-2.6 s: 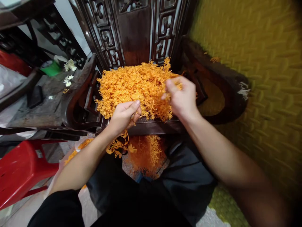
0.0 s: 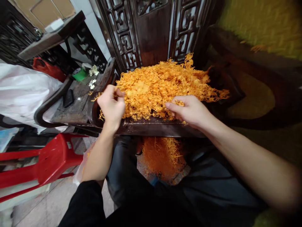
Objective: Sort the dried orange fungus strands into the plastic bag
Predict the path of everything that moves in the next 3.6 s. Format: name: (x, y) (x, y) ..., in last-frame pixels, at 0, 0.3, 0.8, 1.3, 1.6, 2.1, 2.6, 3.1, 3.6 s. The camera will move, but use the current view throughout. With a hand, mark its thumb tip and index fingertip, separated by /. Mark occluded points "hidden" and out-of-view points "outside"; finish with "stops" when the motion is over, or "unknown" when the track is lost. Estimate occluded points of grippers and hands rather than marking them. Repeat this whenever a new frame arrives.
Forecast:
tangled sprig of orange fungus strands: (101, 107) (134, 118) (134, 103) (125, 108) (136, 110) (144, 114) (133, 113) (129, 118) (133, 124)
small clump of orange fungus strands: (178, 105) (185, 111) (204, 100) (186, 116) (189, 111) (165, 109) (159, 116) (159, 121) (171, 116)
left hand: (126, 94)/(121, 96) (138, 107)/(139, 98) (146, 97)/(144, 98) (146, 102)/(145, 97) (144, 104)/(146, 99) (147, 103)/(149, 100) (155, 102)/(150, 106) (130, 84)/(125, 94) (147, 96)/(142, 101)
right hand: (163, 105)/(174, 113) (177, 108)/(176, 110) (201, 83)/(198, 82) (177, 110)/(171, 100) (191, 86)/(182, 109) (153, 115)/(154, 101) (152, 105)/(157, 117) (148, 116)/(158, 126) (162, 111)/(172, 108)

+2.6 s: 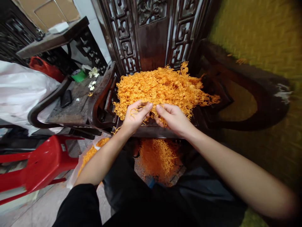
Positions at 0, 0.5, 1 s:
tangled sprig of orange fungus strands: (134, 114) (130, 119) (134, 125)
small clump of orange fungus strands: (159, 117) (159, 121) (171, 117)
left hand: (156, 104)/(151, 108) (133, 86)/(127, 96) (148, 98)/(143, 103)
right hand: (153, 106)/(157, 118) (149, 117)/(158, 126) (162, 112)/(171, 110)

